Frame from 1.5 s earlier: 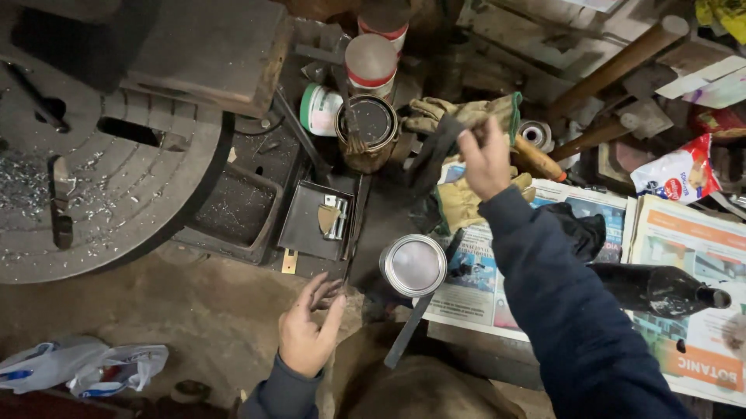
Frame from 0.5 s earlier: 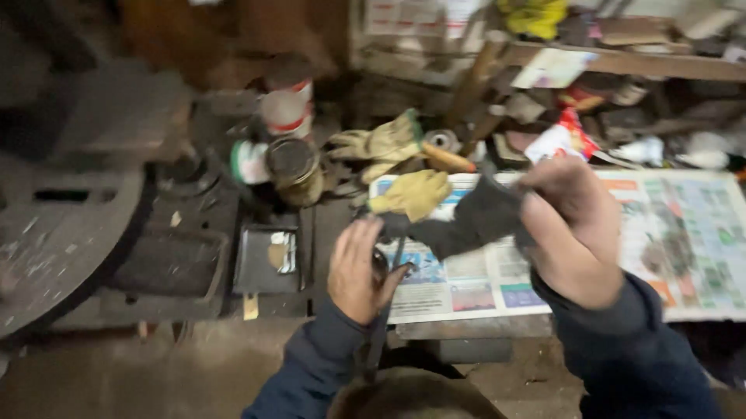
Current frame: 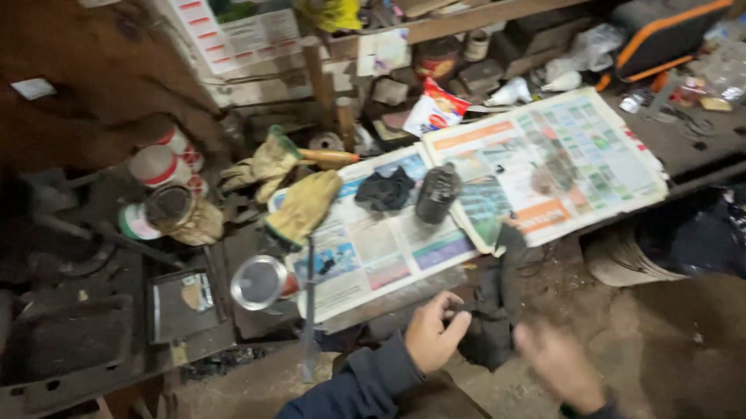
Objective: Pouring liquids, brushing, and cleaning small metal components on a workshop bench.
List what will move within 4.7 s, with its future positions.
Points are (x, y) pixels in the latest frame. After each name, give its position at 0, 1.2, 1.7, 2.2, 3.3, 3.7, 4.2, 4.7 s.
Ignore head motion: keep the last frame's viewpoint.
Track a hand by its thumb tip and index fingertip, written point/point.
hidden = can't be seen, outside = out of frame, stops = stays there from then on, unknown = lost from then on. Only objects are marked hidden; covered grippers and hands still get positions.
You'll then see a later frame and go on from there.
dark gray rag: (490, 326) (518, 405) (410, 357) hidden (537, 350) (506, 389) (518, 338) (532, 293)
left hand: (467, 313)/(463, 308) outside outside outside (469, 407)/(471, 405) (509, 367)/(516, 349) (527, 343)/(514, 316) (438, 177)/(432, 165)
right hand: (520, 330)/(529, 339) outside (398, 412)/(396, 403) (508, 399)/(500, 392) (608, 341)/(599, 318) outside/(554, 404) (526, 327)/(516, 316) (540, 285)/(534, 277)

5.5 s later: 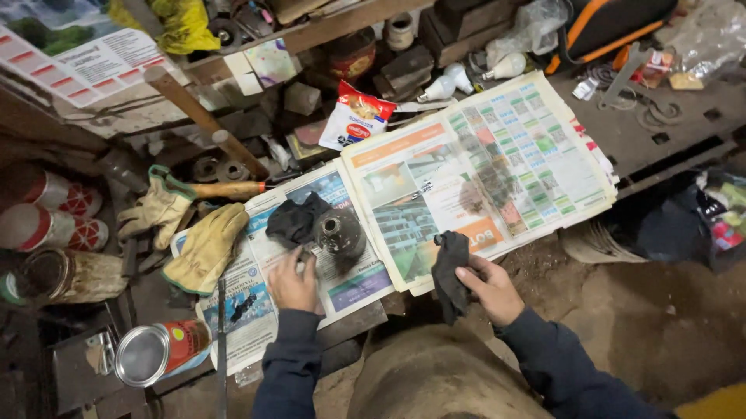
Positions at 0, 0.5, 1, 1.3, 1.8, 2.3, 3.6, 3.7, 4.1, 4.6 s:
dark gray rag: (450, 274) (437, 265) (448, 262) (468, 290) (497, 306) (471, 304) (496, 347) (442, 368) outside outside
dark plastic bottle: (339, 237) (346, 230) (407, 301) (418, 337) (453, 340) (409, 358) (345, 252) stops
left hand: (314, 260)/(300, 251) (367, 246)/(332, 213) (405, 335)/(402, 271) (424, 360)/(421, 296) (444, 379)/(449, 307) (431, 372)/(419, 325) (328, 313)/(409, 317) (378, 338)/(451, 356) (426, 371)/(498, 400) (449, 394)/outside
right hand: (461, 271)/(454, 261) (440, 267)/(438, 255) (459, 281)/(459, 262) (470, 311)/(472, 292) (511, 313)/(493, 307) (476, 314)/(465, 309) (487, 369)/(498, 360) (449, 388)/(451, 371) outside outside

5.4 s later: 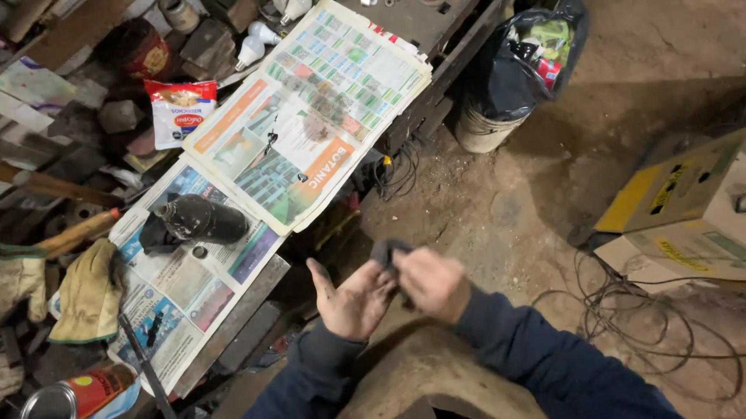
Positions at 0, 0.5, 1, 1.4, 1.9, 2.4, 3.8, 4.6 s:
dark gray rag: (390, 256) (372, 249) (337, 272) (329, 259) (333, 250) (365, 267) (414, 243) (376, 263)
left hand: (306, 265)/(388, 262) (292, 250)/(380, 222) (351, 253)/(398, 240) (351, 257)/(385, 253) (333, 265)/(392, 247) (372, 250)/(307, 210) (390, 330)/(401, 279) (377, 340)/(400, 319)
right hand: (403, 270)/(397, 255) (383, 266)/(384, 257) (357, 284)/(349, 271) (346, 273)/(336, 257) (355, 266)/(351, 257) (385, 279)/(375, 265) (423, 240)/(422, 231) (392, 275)/(387, 267)

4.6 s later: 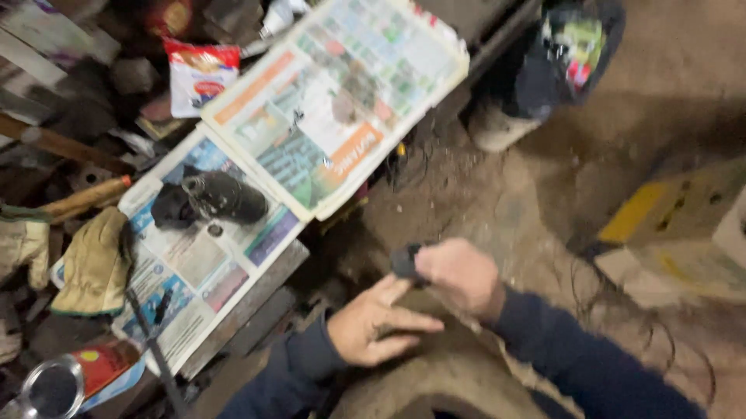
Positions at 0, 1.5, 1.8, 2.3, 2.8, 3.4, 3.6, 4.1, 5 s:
dark gray rag: (408, 262) (428, 273) (448, 223) (434, 248) (408, 260) (379, 232) (411, 260) (410, 260) (382, 267)
left hand: (410, 342)/(439, 324) (377, 346)/(415, 266) (421, 360)/(422, 315) (413, 339)/(413, 293) (393, 279)/(385, 230) (403, 278)/(414, 247) (415, 296)/(431, 270) (392, 282)/(406, 255) (368, 264)/(378, 256)
right hand: (424, 276)/(421, 268) (435, 266)/(431, 255) (463, 230)/(462, 220) (438, 271)/(432, 262) (429, 257)/(412, 243) (484, 237)/(396, 257) (490, 237)/(399, 258) (501, 244)/(409, 259) (424, 275)/(443, 207)

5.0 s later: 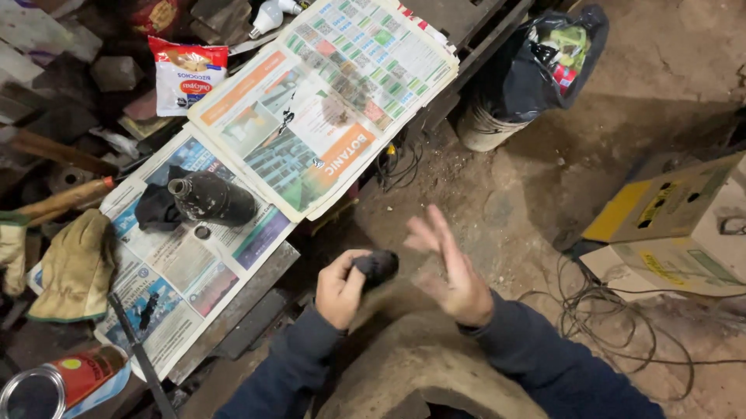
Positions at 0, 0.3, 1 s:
dark gray rag: (375, 269) (412, 292) (359, 252)
left hand: (361, 266)/(371, 258) (398, 295)/(412, 274) (393, 286)/(408, 267)
right hand: (419, 277)/(437, 209) (399, 274)/(439, 204) (399, 311)/(396, 291)

